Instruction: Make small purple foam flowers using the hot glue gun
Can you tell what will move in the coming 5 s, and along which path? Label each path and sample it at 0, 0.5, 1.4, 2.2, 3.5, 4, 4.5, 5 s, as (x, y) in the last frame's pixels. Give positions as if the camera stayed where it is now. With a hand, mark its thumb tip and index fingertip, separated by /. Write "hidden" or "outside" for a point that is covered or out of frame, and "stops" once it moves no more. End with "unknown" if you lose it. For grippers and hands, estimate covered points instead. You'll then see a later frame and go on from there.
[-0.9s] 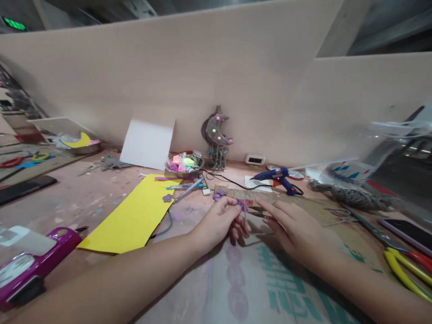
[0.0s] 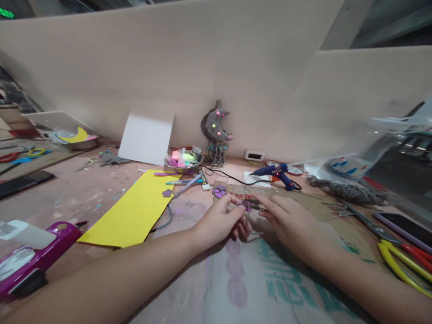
blue hot glue gun: (273, 170) (273, 170) (273, 170) (273, 170) (273, 170) (273, 170) (302, 184) (291, 210)
short gray yarn strand: hidden hidden hidden hidden (269, 230) (269, 228) (253, 233) (242, 235)
left hand: (248, 204)/(243, 208) (250, 205)/(244, 210) (253, 212)/(245, 216) (250, 210)/(244, 213) (240, 200)/(238, 205) stops
right hand: (263, 212)/(253, 197) (265, 213)/(253, 201) (257, 207)/(253, 213) (256, 210)/(253, 212) (296, 179)/(296, 174) (270, 176)/(278, 179) (286, 193)/(284, 203) (278, 220)/(276, 221)

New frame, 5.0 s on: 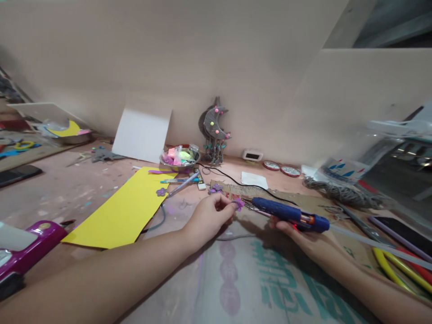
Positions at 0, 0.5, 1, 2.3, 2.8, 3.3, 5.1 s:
blue hot glue gun: (289, 213) (283, 216) (282, 217) (283, 214) (283, 214) (282, 218) (269, 170)
short gray yarn strand: (238, 238) (236, 237) (237, 238) (238, 237) (239, 237) (236, 238) (247, 233)
right hand: (275, 222)/(272, 223) (270, 223)/(274, 224) (272, 222)/(275, 226) (272, 220)/(272, 224) (272, 218)/(275, 222) (271, 222)/(271, 223) (265, 222)/(262, 217)

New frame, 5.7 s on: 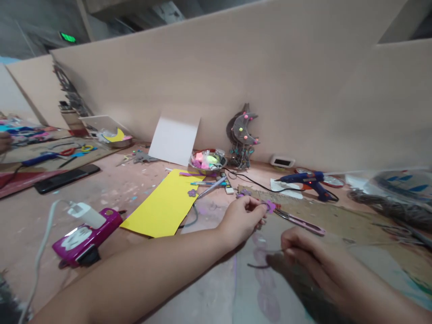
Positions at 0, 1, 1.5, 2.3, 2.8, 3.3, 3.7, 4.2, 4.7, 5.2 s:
small purple foam flower: (270, 207) (295, 235) (296, 241) (297, 241) (294, 239) (281, 229) (282, 229) (283, 232) (284, 233) (288, 233)
short gray yarn strand: (271, 253) (307, 228) (301, 222) hidden hidden (334, 222) hidden hidden hidden hidden
left hand: (267, 205)/(262, 210) (294, 232)/(289, 239) (290, 235)/(290, 240) (290, 236)/(290, 243) (287, 235)/(288, 240) (278, 226)/(274, 229) (278, 227)/(276, 230) (278, 229)/(278, 232) (279, 230)/(279, 234) (281, 231)/(282, 233)
right hand: (285, 246)/(285, 257) (298, 225)/(290, 227) (300, 213)/(292, 215) (299, 220)/(281, 203) (290, 223)/(288, 227) unknown

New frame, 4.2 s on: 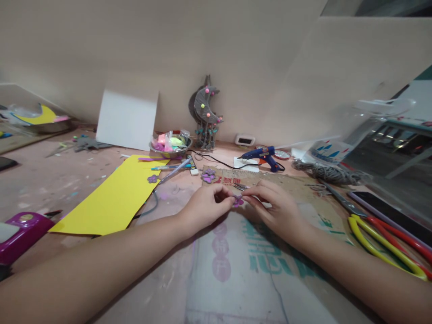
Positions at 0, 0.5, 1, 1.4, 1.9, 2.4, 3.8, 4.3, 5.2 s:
right hand: (248, 197)/(244, 198) (245, 198)/(242, 196) (245, 200)/(240, 188) (242, 199)/(242, 199) (243, 199)/(243, 206) (299, 161)/(286, 169) (254, 189)/(245, 172) (248, 193)/(244, 197) (242, 199)/(242, 197)

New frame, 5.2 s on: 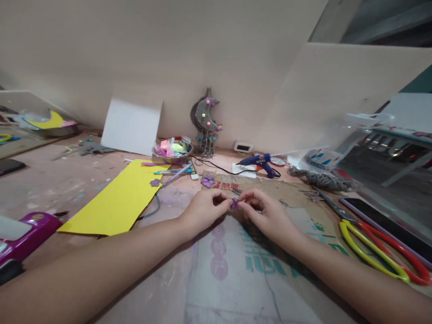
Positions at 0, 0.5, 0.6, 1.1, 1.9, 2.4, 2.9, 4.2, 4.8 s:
left hand: (232, 202)/(232, 207) (232, 202)/(234, 206) (232, 202)/(234, 206) (235, 199)/(236, 202) (231, 191)/(234, 193) (232, 199)/(233, 202) (234, 202)/(235, 204) (235, 200)/(233, 205) (233, 201)/(231, 204)
right hand: (239, 203)/(239, 201) (237, 200)/(236, 202) (237, 200)/(237, 203) (237, 201)/(239, 205) (238, 199)/(237, 205) (240, 196)/(239, 204) (238, 200)/(239, 206) (238, 203)/(238, 212) (241, 202)/(240, 204)

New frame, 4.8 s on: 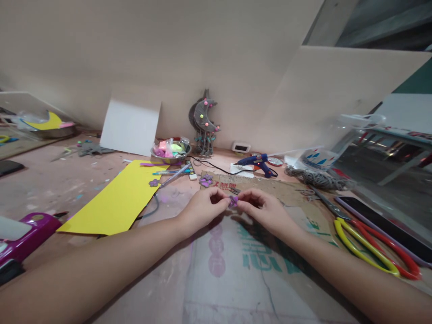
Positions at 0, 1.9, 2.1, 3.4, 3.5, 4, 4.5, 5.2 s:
small purple foam flower: (234, 202) (229, 199) (228, 196) (228, 199) (227, 199) (227, 195) stops
blue hot glue gun: (254, 160) (285, 188) (276, 202) (265, 208) (265, 209) (285, 202) (265, 175) (252, 158)
short gray yarn strand: hidden (251, 206) (241, 201) (236, 205) (235, 206) (241, 201) (238, 202) (256, 202)
left hand: (230, 200)/(228, 204) (224, 199)/(223, 201) (221, 199)/(221, 199) (223, 200)/(223, 201) (223, 200)/(223, 201) (222, 195)/(222, 197) stops
right hand: (238, 201)/(237, 203) (272, 193)/(268, 200) (266, 210)/(264, 213) (252, 216)/(257, 214) (252, 217)/(258, 216) (271, 209)/(269, 204) unknown

